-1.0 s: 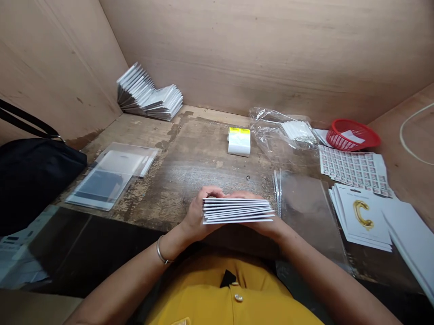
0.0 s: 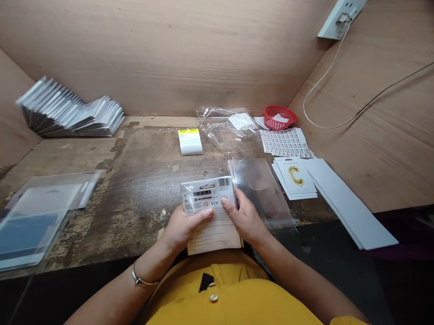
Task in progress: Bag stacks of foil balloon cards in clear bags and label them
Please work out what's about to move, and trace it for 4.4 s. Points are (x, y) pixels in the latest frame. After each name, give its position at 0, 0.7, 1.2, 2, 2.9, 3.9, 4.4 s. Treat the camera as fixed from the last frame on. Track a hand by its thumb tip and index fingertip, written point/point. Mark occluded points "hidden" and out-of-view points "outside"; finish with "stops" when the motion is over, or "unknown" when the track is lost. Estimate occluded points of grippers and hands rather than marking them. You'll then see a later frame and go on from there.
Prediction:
stack of foil balloon cards: (211, 215) (347, 204) (362, 235) (184, 225) (178, 233) (175, 241) (175, 241)
clear plastic bag: (259, 190) (261, 195) (266, 195) (134, 190) (132, 190) (120, 192) (126, 189)
left hand: (213, 210)/(212, 201) (257, 203)/(260, 197) (267, 186)/(264, 188) (149, 213)/(159, 206) (152, 200)/(155, 197) (154, 198)/(154, 201) (149, 203)/(152, 206)
right hand: (222, 199)/(223, 192) (367, 203)/(359, 190) (388, 229)/(377, 214) (180, 208)/(181, 206) (172, 214)/(166, 195) (167, 220)/(165, 195) (166, 219)/(163, 195)

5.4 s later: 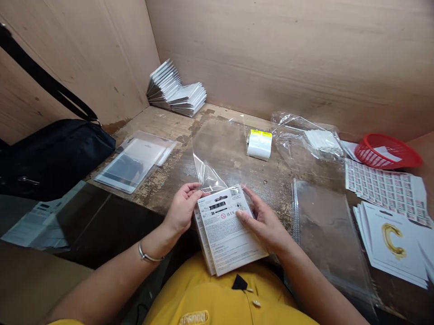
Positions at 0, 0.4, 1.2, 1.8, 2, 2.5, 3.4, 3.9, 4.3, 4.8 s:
stack of foil balloon cards: (229, 229) (230, 233) (236, 233) (238, 238) (239, 238) (239, 237) (238, 184) (241, 191) (243, 196) (244, 193)
clear plastic bag: (218, 155) (228, 158) (230, 159) (229, 168) (229, 169) (225, 169) (239, 128) (248, 172) (242, 187) (244, 189)
left hand: (204, 188)/(199, 184) (204, 190)/(197, 187) (203, 200)/(201, 197) (203, 210)/(201, 203) (203, 208)/(203, 198) (209, 216)/(214, 214) (235, 185)/(224, 174) (235, 200)/(232, 177) (233, 213)/(233, 198) (236, 206)/(235, 192)
right hand: (238, 212)/(241, 186) (237, 217)/(233, 197) (243, 216)/(240, 206) (247, 222)/(244, 209) (247, 221)/(244, 208) (245, 217)/(244, 209) (255, 200)/(267, 157) (252, 213)/(246, 204) (255, 211)/(251, 207) (253, 216)/(247, 203)

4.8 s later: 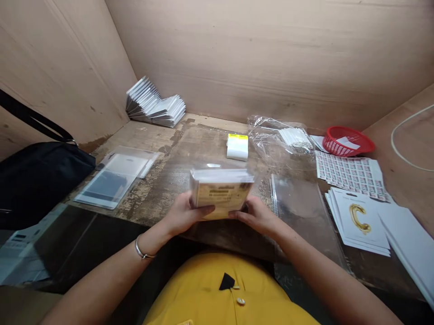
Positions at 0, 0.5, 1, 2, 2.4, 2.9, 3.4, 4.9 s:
stack of foil balloon cards: (221, 193) (207, 183) (201, 183) (198, 175) (197, 176) (196, 179) (200, 179) (201, 176)
clear plastic bag: (221, 190) (207, 188) (203, 186) (201, 182) (199, 181) (200, 185) (204, 191) (204, 183)
left hand: (213, 206)/(213, 194) (197, 195)/(188, 188) (221, 241)/(217, 216) (223, 238)/(217, 213) (222, 228)/(215, 204) (208, 227)/(209, 214) unknown
right hand: (231, 213)/(226, 202) (220, 204)/(221, 195) (212, 200)/(211, 198) (205, 186)/(203, 186) (206, 191)/(200, 185) (210, 202)/(209, 176) (209, 177)/(214, 163) (214, 189)/(209, 181)

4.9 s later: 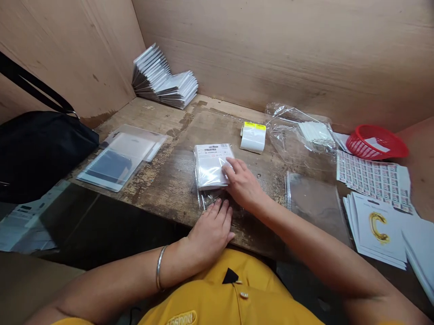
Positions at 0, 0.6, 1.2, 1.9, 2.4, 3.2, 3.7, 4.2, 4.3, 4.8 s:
clear plastic bag: (214, 174) (216, 173) (216, 177) (215, 178) (213, 178) (211, 178) (218, 183) (224, 188) stops
left hand: (234, 233)/(230, 208) (231, 205)/(231, 200) (206, 200)/(213, 197) (195, 215)/(208, 209) (193, 214)/(205, 211) (196, 215)/(207, 211) (205, 211)/(207, 204) (203, 211)/(208, 213) (203, 210)/(206, 212) (204, 206)/(206, 209)
right hand: (225, 182)/(221, 172) (238, 189)/(231, 177) (233, 204)/(227, 191) (222, 211)/(216, 208) (211, 225)/(205, 219) (207, 222)/(207, 221) (256, 254)/(255, 260) (319, 320)/outside (308, 295)/(301, 293) (242, 212)/(234, 199)

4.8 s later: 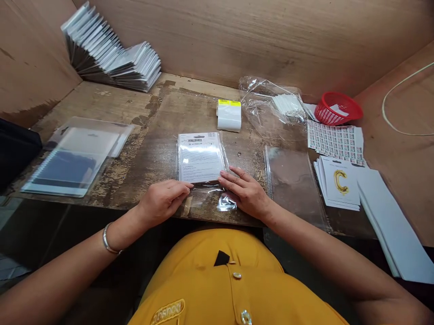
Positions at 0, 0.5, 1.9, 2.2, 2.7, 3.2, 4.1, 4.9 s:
clear plastic bag: (203, 169) (201, 159) (199, 154) (198, 152) (202, 166) stops
left hand: (186, 193)/(189, 195) (185, 179)/(189, 180) (173, 160)/(173, 151) (186, 174)/(186, 153) (185, 196)/(181, 171) (226, 105)/(225, 104) (231, 107)/(230, 108) (224, 107)/(228, 110)
right hand: (226, 191)/(216, 180) (223, 175)/(218, 178) (225, 155)/(225, 152) (219, 168)/(215, 153) (226, 191)/(228, 164) (236, 104)/(239, 97) (227, 107)/(227, 106) (230, 110)/(227, 116)

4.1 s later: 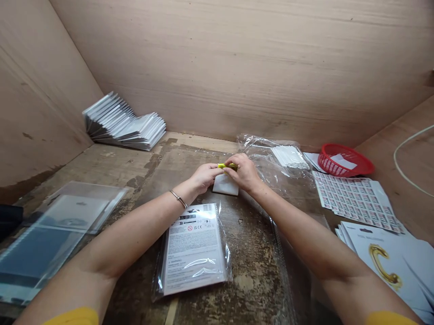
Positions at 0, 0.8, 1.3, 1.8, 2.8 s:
roll of yellow labels: (226, 181) (223, 178) (224, 179) (218, 181) (212, 181)
yellow barcode label: hidden (223, 171) (223, 171) (244, 185) (195, 251)
left hand: (228, 170)/(227, 170) (221, 167)/(225, 170) (222, 166)/(224, 170) (209, 167)/(208, 172) (190, 301)/(193, 272)
right hand: (225, 168)/(224, 167) (227, 174)/(225, 178) (225, 171)/(224, 176) (249, 188)/(250, 190) (194, 243)/(198, 250)

